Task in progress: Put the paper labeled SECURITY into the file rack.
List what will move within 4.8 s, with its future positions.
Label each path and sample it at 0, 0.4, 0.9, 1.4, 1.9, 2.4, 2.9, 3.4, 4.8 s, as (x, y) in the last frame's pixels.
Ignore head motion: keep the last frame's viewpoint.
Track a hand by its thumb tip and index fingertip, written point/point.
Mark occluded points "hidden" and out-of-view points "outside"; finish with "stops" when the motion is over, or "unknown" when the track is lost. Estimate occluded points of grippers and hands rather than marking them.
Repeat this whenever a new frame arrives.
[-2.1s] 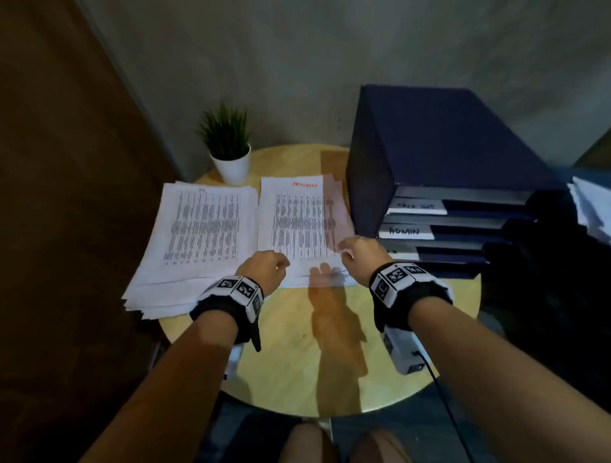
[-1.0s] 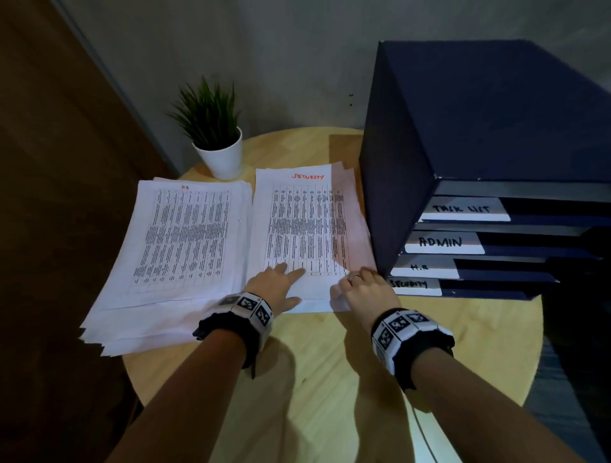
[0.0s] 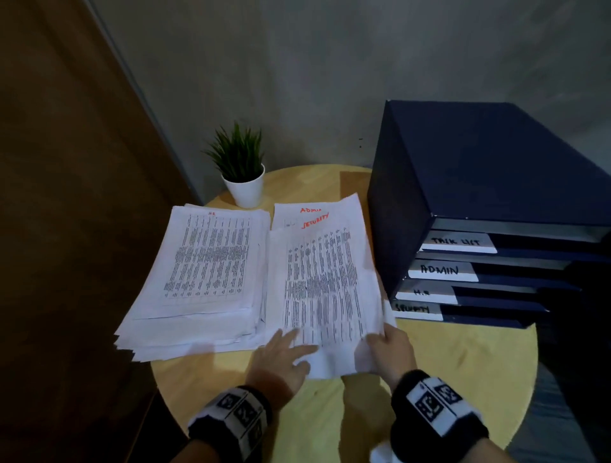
papers labeled SECURITY: (323, 286) (329, 322) (323, 329) (313, 317) (348, 365) (410, 423) (477, 456) (485, 430) (465, 327)
left hand: (306, 362)/(315, 345) (283, 347)/(263, 332) (270, 347)/(268, 317) (255, 356)/(256, 324) (290, 383)/(292, 358) (355, 427)/(346, 386) (425, 449)/(402, 390) (426, 419)/(404, 375) unknown
right hand: (373, 338)/(363, 331) (384, 369)/(384, 376) (378, 342)/(390, 327) (368, 363)/(365, 341) (397, 378)/(399, 353) (462, 456)/(458, 444) outside (544, 456)/(539, 439) (470, 359)/(462, 353)

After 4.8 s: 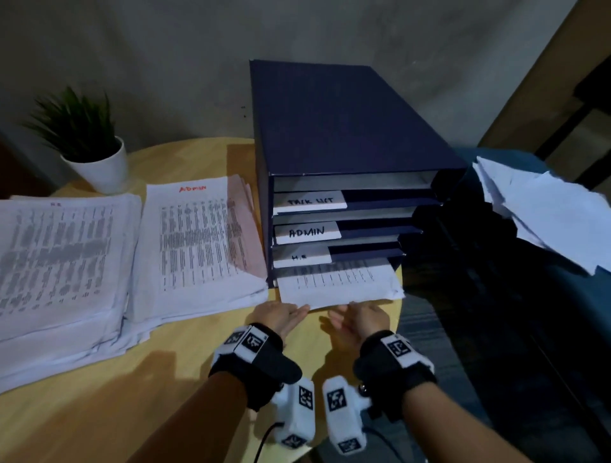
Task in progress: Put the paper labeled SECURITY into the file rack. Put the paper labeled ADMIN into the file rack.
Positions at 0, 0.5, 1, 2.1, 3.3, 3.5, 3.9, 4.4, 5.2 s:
papers labeled SECURITY: (338, 281) (328, 270) hidden hidden hidden hidden hidden hidden hidden
papers labeled ADMIN: (200, 243) (200, 243) (200, 243) (200, 243) (200, 243) (198, 242) (214, 330) (220, 348) (198, 319)
right hand: (347, 309)/(342, 305) (338, 259)/(343, 272) (344, 257)/(338, 257) (238, 276)/(230, 255) (228, 294)/(230, 281) (234, 289)/(233, 289) (250, 365)/(250, 369) (250, 345)/(273, 312) (246, 344)/(262, 322)

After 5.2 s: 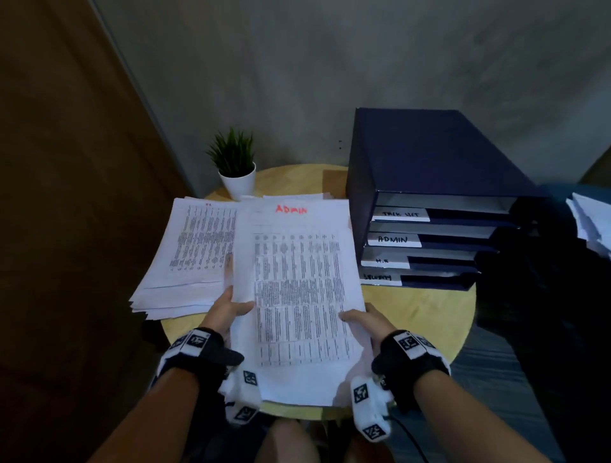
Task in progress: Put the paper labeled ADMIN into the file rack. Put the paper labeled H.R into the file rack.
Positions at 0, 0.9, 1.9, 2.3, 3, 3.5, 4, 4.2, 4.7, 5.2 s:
papers labeled ADMIN: (298, 296) (335, 323) (450, 332) (440, 307) (440, 264) (430, 239) (421, 235) (405, 235) hidden hidden
left hand: (253, 304)/(248, 285) (296, 343)/(294, 327) (407, 336)/(395, 324) (397, 327)/(388, 321) (410, 263)/(399, 273) (393, 255)/(390, 257) (380, 247)/(383, 250) (353, 271)/(362, 270) (300, 273)/(309, 272) (282, 270)/(294, 269)
right hand: (337, 316)/(347, 306) (377, 340)/(380, 348) (499, 360)/(497, 357) (491, 317)/(494, 320) (495, 318)/(485, 306) (471, 250)/(467, 253) (447, 241)/(443, 238) (453, 238)/(452, 235) (439, 232)/(436, 248) (323, 277)/(320, 282)

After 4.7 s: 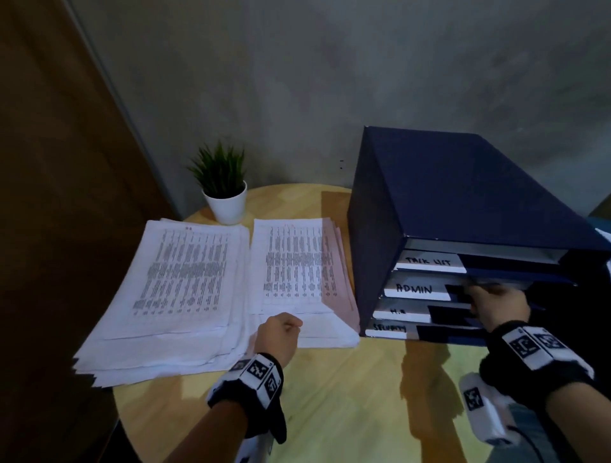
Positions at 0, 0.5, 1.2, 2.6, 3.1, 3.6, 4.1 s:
paper labeled H.R: (299, 263) (299, 263) (299, 263) (314, 312) (310, 300) (339, 312) (384, 392)
left hand: (294, 327)/(305, 325) (272, 319)/(285, 316) (284, 303)/(293, 297) (262, 347)/(255, 324) (241, 351)/(235, 311) (278, 346)/(260, 304) (325, 399)/(325, 370)
right hand: (465, 283)/(462, 302) (323, 335)/(319, 340) (311, 329)/(306, 320) (380, 401)/(369, 371) (383, 399)/(376, 376) (409, 388)/(401, 373) (448, 432)/(434, 412)

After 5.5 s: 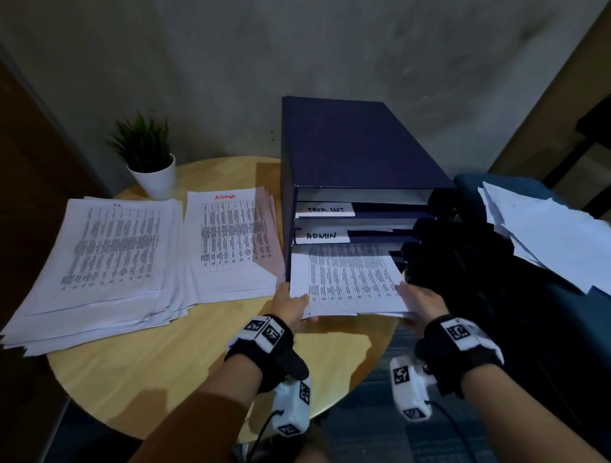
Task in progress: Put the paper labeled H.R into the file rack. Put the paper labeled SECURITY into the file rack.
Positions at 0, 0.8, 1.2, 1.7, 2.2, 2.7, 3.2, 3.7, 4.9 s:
paper labeled H.R: (347, 275) (349, 253) hidden hidden hidden hidden hidden hidden hidden
papers labeled ADMIN: (232, 241) (232, 241) (232, 241) (232, 241) (232, 241) (228, 232) (219, 243) (233, 288) (235, 337)
left hand: (305, 294)/(303, 284) (310, 270)/(313, 265) (278, 278)/(287, 272) (239, 278)/(240, 277) (232, 280)/(234, 276) (232, 274)/(236, 269) (212, 284)/(211, 286) (241, 340)/(247, 332) (190, 348)/(165, 348)
right hand: (397, 282)/(395, 286) (358, 255)/(353, 256) (357, 250)/(353, 255) (299, 286)/(291, 287) (263, 302)/(262, 296) (264, 299)/(264, 282) (276, 287)/(287, 281) (298, 285)/(300, 310) (280, 343)/(302, 331)

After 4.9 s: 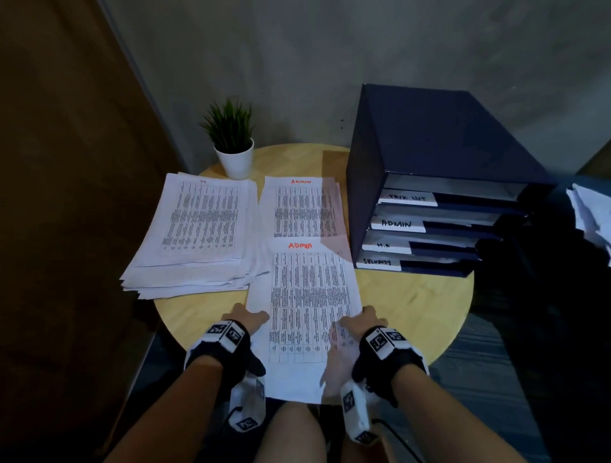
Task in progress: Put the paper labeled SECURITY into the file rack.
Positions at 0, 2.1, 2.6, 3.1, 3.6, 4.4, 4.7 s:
papers labeled ADMIN: (305, 310) (441, 302) (455, 277) (444, 293) (431, 270) (428, 301) (437, 275)
left hand: (266, 313)/(242, 311) (403, 307)/(384, 310) (413, 271)/(402, 264) (398, 305)/(396, 280) (383, 312)/(386, 284) (377, 333)/(376, 303) (385, 292)/(377, 265)
right hand: (345, 322)/(365, 315) (529, 353)/(527, 352) (531, 319)/(532, 324) (505, 339)/(498, 333) (493, 302)/(489, 313) (488, 335)/(478, 313) (497, 297)/(488, 279)

